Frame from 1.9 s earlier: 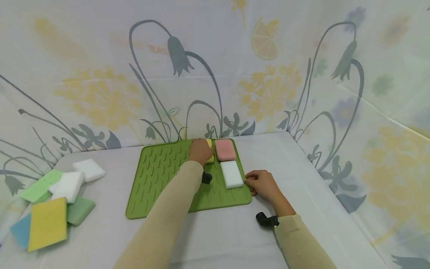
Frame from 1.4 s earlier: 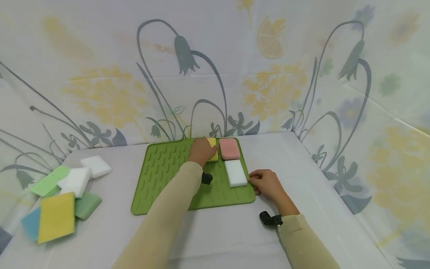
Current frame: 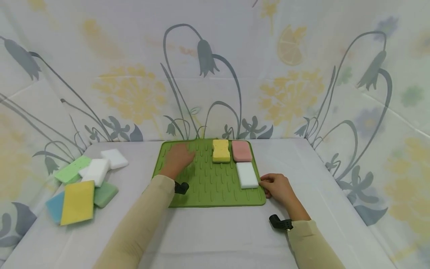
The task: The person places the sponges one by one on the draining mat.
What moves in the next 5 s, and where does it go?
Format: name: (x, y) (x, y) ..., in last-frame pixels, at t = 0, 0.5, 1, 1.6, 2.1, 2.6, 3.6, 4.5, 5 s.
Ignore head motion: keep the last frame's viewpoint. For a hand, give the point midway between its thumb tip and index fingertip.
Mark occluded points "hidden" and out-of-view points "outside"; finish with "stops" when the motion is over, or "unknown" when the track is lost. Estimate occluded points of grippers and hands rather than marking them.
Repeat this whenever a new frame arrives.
white sponge: (95, 172) (95, 172) (95, 172) (95, 172) (95, 172) (94, 168) (97, 163) (117, 159) (129, 158)
left hand: (192, 155) (175, 151) (156, 152) (133, 156) (116, 158) (101, 163) (104, 160) (124, 154) (136, 154)

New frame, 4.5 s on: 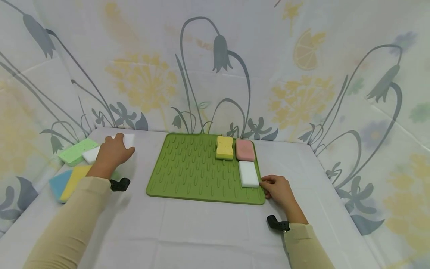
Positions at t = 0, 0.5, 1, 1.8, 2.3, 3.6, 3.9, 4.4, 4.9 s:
white sponge: (123, 146) (135, 147) (150, 152) (170, 157) (180, 160) (201, 166) (206, 168) (212, 170) (218, 169)
left hand: (130, 142) (142, 144) (155, 147) (174, 151) (184, 153) (205, 159) (210, 162) (217, 163) (223, 165)

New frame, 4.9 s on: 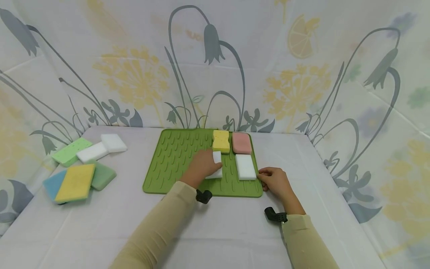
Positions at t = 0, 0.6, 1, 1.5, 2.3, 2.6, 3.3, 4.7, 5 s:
left hand: (220, 160) (223, 160) (225, 160) (227, 161) (225, 159) (223, 159) (209, 158) (161, 158) (149, 158)

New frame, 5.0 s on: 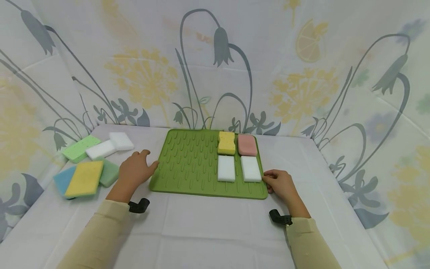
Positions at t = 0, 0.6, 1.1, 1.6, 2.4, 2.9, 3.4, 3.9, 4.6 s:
yellow rectangular sponge: (85, 179) (85, 179) (85, 179) (84, 178) (84, 178) (86, 176) (97, 171) (111, 167) (134, 159)
left hand: (156, 157) (141, 157) (124, 159) (107, 163) (100, 168) (100, 166) (110, 161) (121, 157) (141, 154)

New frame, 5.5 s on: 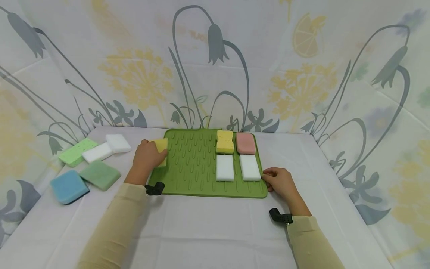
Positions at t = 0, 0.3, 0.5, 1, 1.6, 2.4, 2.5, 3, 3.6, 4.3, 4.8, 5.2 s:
yellow rectangular sponge: (157, 153) (167, 150) (171, 148) (181, 146) (189, 144) (198, 145) (198, 145) (202, 144) stops
left hand: (162, 149) (171, 147) (176, 146) (187, 145) (195, 145) (203, 146) (204, 146) (208, 145) (211, 145) (211, 142) (208, 139) (200, 139)

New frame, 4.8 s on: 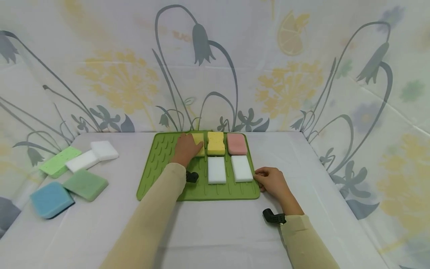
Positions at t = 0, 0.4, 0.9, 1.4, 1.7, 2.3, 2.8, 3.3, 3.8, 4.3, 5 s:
left hand: (199, 141) (190, 141) (175, 145) (156, 144) (145, 144) (129, 146) (122, 147) (118, 148) (118, 150) stops

